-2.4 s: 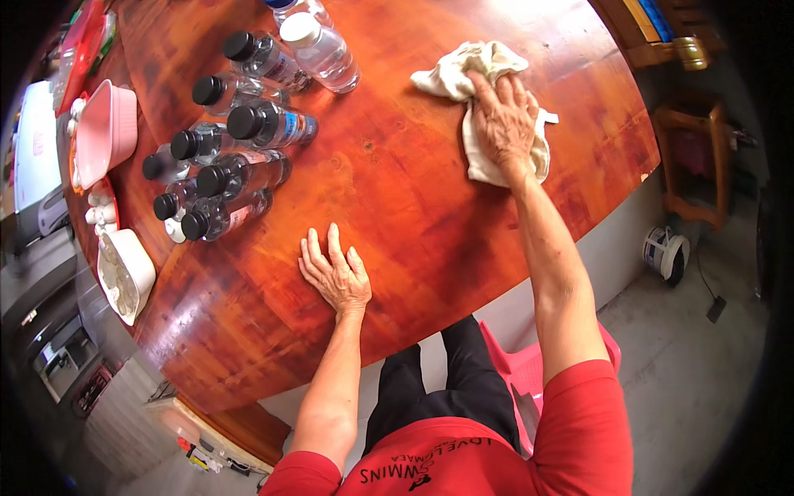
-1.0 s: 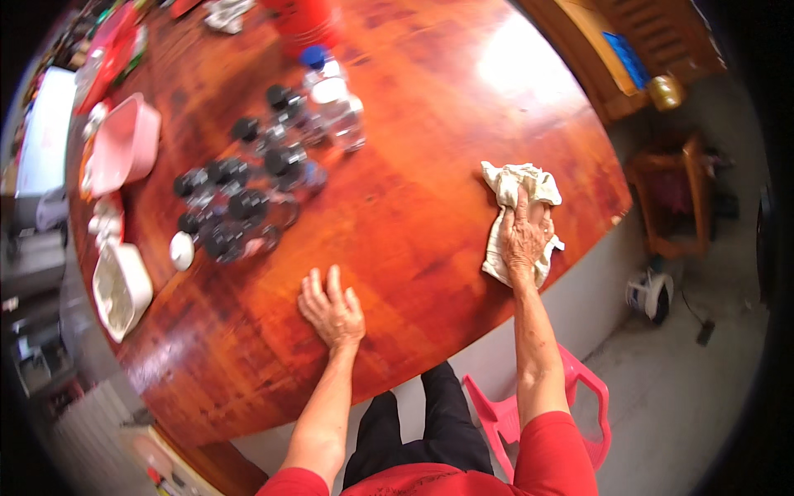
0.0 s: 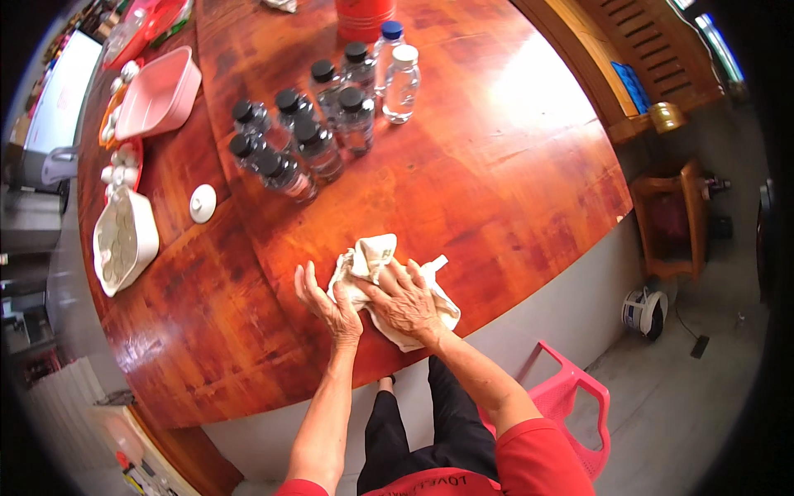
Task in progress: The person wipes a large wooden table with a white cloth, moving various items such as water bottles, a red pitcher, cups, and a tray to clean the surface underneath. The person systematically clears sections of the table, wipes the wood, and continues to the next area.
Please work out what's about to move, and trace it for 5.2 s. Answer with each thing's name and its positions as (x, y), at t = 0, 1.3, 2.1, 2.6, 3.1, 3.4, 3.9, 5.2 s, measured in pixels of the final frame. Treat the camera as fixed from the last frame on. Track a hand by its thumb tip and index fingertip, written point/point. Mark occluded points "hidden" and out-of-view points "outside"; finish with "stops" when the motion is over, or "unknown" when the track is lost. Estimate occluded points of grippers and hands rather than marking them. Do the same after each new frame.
white cloth: (391, 288) (459, 131) (469, 185) (507, 201) (527, 137) (548, 135) (559, 237) (595, 188)
left hand: (337, 282)/(308, 264) (428, 227)/(417, 199) (425, 217)/(414, 192) (425, 219)/(412, 189) (419, 233)/(401, 203) (421, 230)/(406, 199) (418, 225)/(404, 194) (410, 229)/(396, 199)
right hand: (374, 303)/(363, 279) (442, 132)/(435, 113) (454, 192)/(451, 165) (488, 204)/(489, 180) (510, 135)/(511, 115) (531, 130)/(534, 112) (540, 236)/(549, 215) (586, 178)/(598, 171)

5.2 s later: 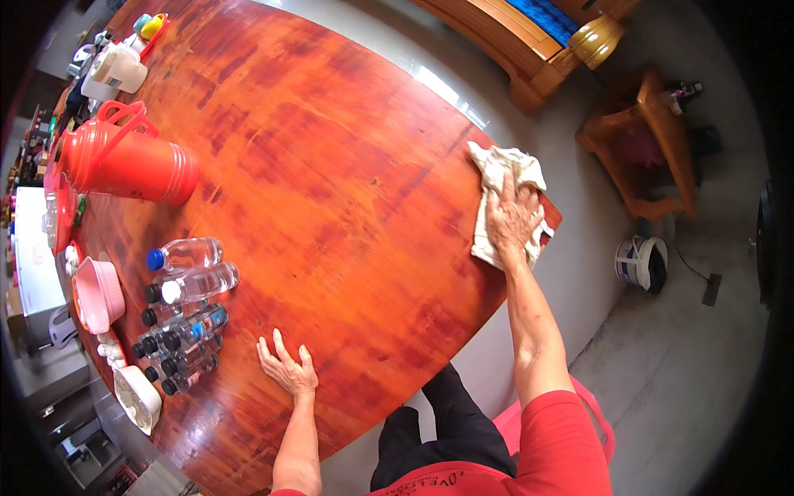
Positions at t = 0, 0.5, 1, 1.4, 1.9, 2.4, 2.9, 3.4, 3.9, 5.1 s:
white cloth: (510, 202) (439, 278) (420, 195) (398, 125) (353, 244) (288, 155) (284, 235) (397, 316) (411, 186) (388, 148)
left hand: (301, 346)/(276, 331) (308, 338)/(283, 322) (299, 292)/(268, 283) (303, 294)/(271, 287) (305, 294)/(273, 284) (310, 293)/(278, 285) (309, 294)/(261, 293) (301, 291)/(264, 282) (304, 291)/(268, 283) (348, 220)/(311, 217)
right hand: (491, 196)/(509, 175) (418, 285)/(422, 254) (396, 200)/(396, 167) (376, 126)/(378, 99) (347, 270)/(325, 251) (274, 171)/(259, 152) (276, 252)/(255, 245) (388, 336)/(366, 327) (397, 206)/(381, 187) (376, 169)/(357, 151)

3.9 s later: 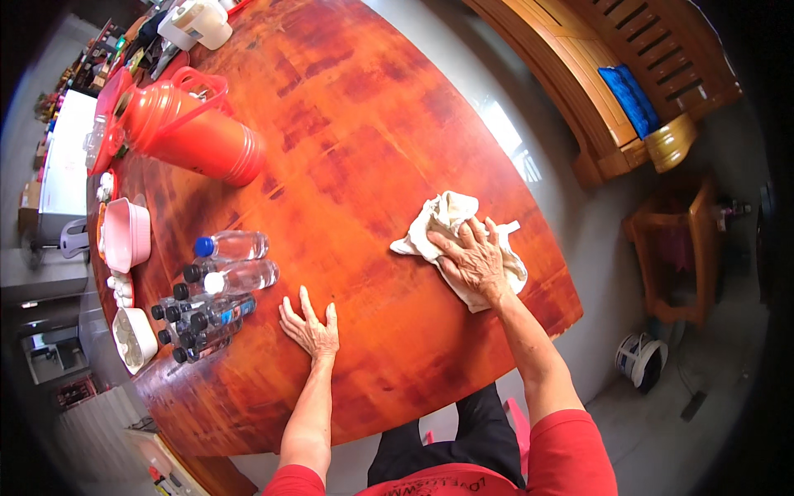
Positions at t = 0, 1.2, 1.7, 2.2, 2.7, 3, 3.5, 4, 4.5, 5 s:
white cloth: (462, 246) (452, 203) (431, 244) (386, 116) (322, 183) (305, 196) (390, 216) (518, 233) (511, 332) (441, 335)
left hand: (332, 304)/(302, 288) (394, 255)/(361, 242) (344, 272)/(318, 263) (351, 275)/(323, 268) (353, 271)/(327, 267) (355, 271)/(324, 269) (356, 268)/(311, 269) (355, 264)/(314, 258) (405, 340)/(372, 315) (395, 337)/(360, 316)
right hand: (443, 259)/(435, 238) (435, 219)/(422, 197) (419, 267)/(400, 250) (366, 126)/(359, 107) (314, 206)/(293, 195) (286, 225)/(267, 211) (377, 249)/(355, 236) (491, 235)/(491, 212) (484, 335)/(497, 312) (420, 356)/(409, 335)

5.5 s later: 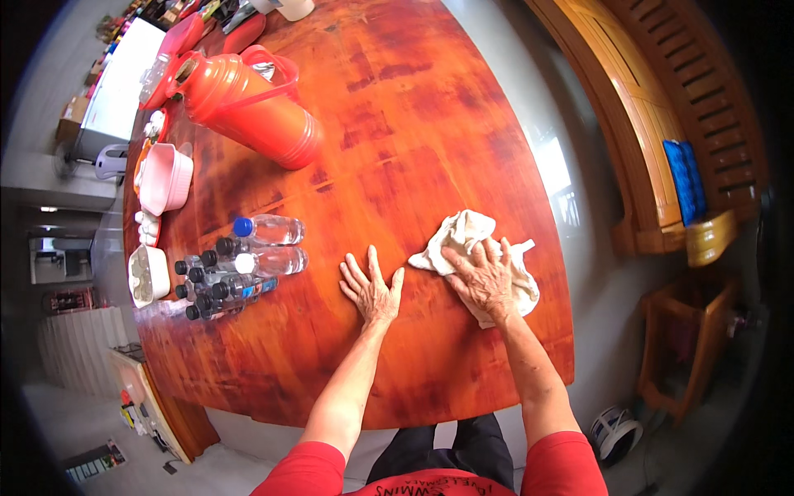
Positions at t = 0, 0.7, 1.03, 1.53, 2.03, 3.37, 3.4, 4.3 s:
white cloth: (479, 263) (422, 168) (389, 142) (487, 119) (534, 203) (529, 285) (529, 279) (490, 247)
left hand: (402, 271)/(369, 248) (410, 268)/(373, 240) (411, 265)/(373, 242) (409, 264)/(371, 240) (405, 256)/(370, 231) (465, 295)/(419, 283) (465, 293)/(420, 285) (473, 297)/(431, 287)
right hand: (451, 276)/(448, 250) (402, 187)/(393, 163) (366, 152)/(361, 133) (460, 111)/(470, 93) (509, 192)/(522, 169) (509, 301)/(505, 276) (509, 296)/(504, 271) (479, 273)/(457, 257)

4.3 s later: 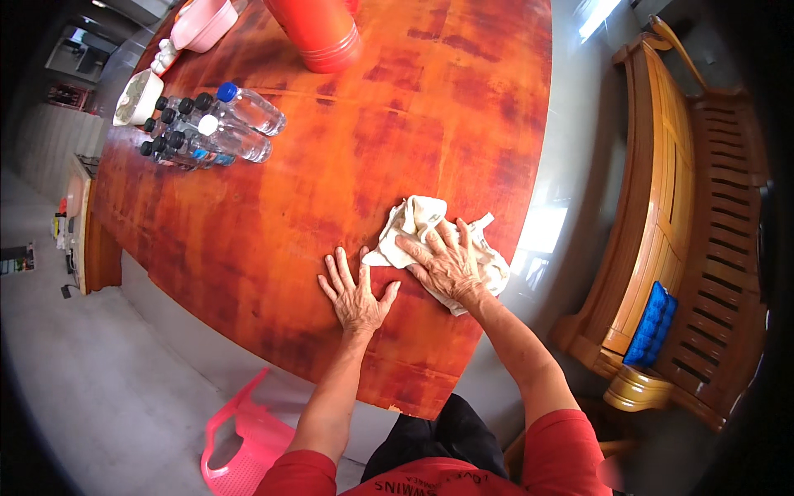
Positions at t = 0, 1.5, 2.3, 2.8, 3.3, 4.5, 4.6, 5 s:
white cloth: (438, 249) (415, 128) (373, 209) (430, 175) (421, 66) (491, 138) (501, 117) (523, 58)
left hand: (395, 284)/(362, 249) (399, 294)/(369, 264) (395, 295)/(368, 264) (396, 274)/(363, 248) (415, 176)/(375, 164) (399, 169)/(367, 154) unknown
right hand: (413, 265)/(402, 238) (399, 146)/(383, 122) (360, 236)/(335, 213) (417, 202)/(392, 180) (402, 78)/(389, 59) (477, 159)/(463, 131) (487, 133)/(475, 106) (502, 59)/(502, 43)

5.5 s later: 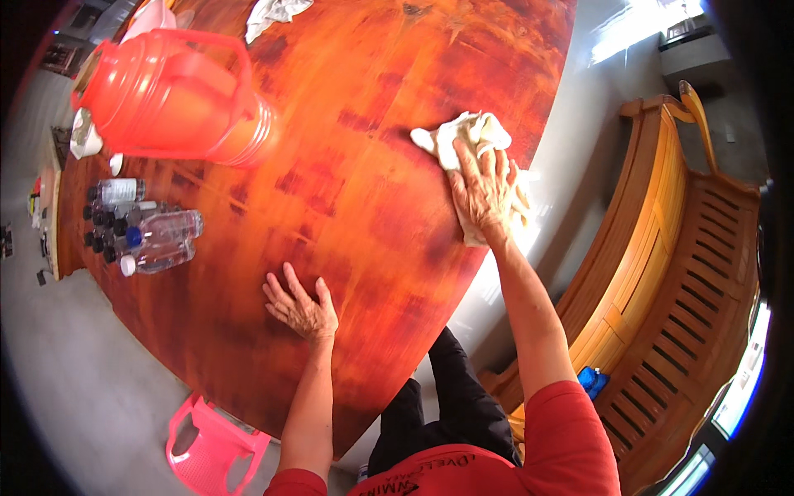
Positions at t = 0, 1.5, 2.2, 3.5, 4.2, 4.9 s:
white cloth: (475, 171) (348, 123) (357, 320) (374, 282) (401, 208) (301, 307)
left hand: (319, 280)/(286, 265) (327, 289)/(291, 275) (301, 330)/(275, 311) (320, 366)/(286, 357) stops
right hand: (454, 173)/(459, 146) (317, 136)/(306, 113) (338, 337)/(319, 320) (377, 288)/(364, 268) (416, 167)/(406, 135) (298, 316)/(305, 311)

